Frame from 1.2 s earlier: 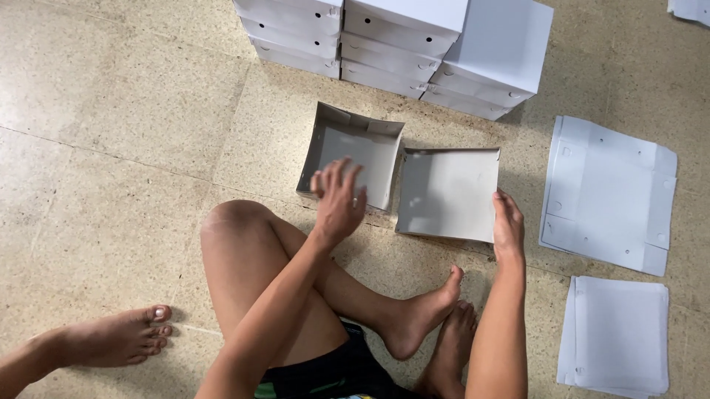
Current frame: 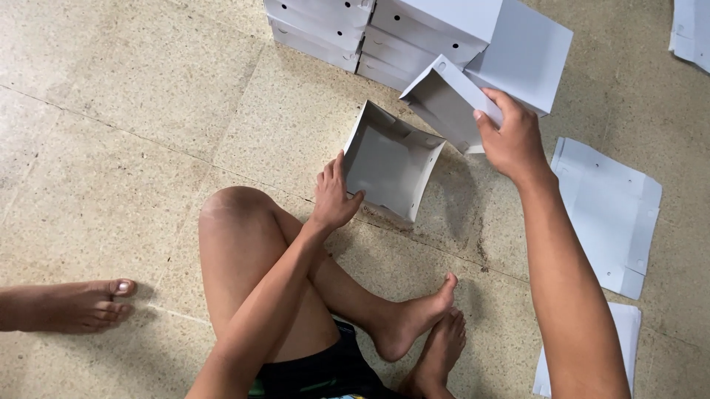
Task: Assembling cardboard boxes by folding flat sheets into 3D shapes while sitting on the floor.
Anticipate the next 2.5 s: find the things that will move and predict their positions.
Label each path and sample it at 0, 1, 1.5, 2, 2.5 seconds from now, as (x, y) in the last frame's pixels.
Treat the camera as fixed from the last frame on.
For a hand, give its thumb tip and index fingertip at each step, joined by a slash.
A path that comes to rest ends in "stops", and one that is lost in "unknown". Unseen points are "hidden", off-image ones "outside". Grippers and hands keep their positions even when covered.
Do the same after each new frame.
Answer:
deep white cardboard box base: (390, 162) (398, 167) (394, 180) hidden hidden
shallow white cardboard box lid: (449, 104) (416, 103) (414, 134) (408, 153) (413, 159)
left hand: (364, 195)/(341, 151) (373, 206)/(356, 152) (376, 196)/(353, 156) (381, 195)/(341, 148) (376, 175)/(371, 155)
right hand: (477, 110)/(482, 88) (429, 112)/(430, 91) (427, 163)/(424, 143) (393, 203)/(393, 189) (438, 204)/(463, 191)

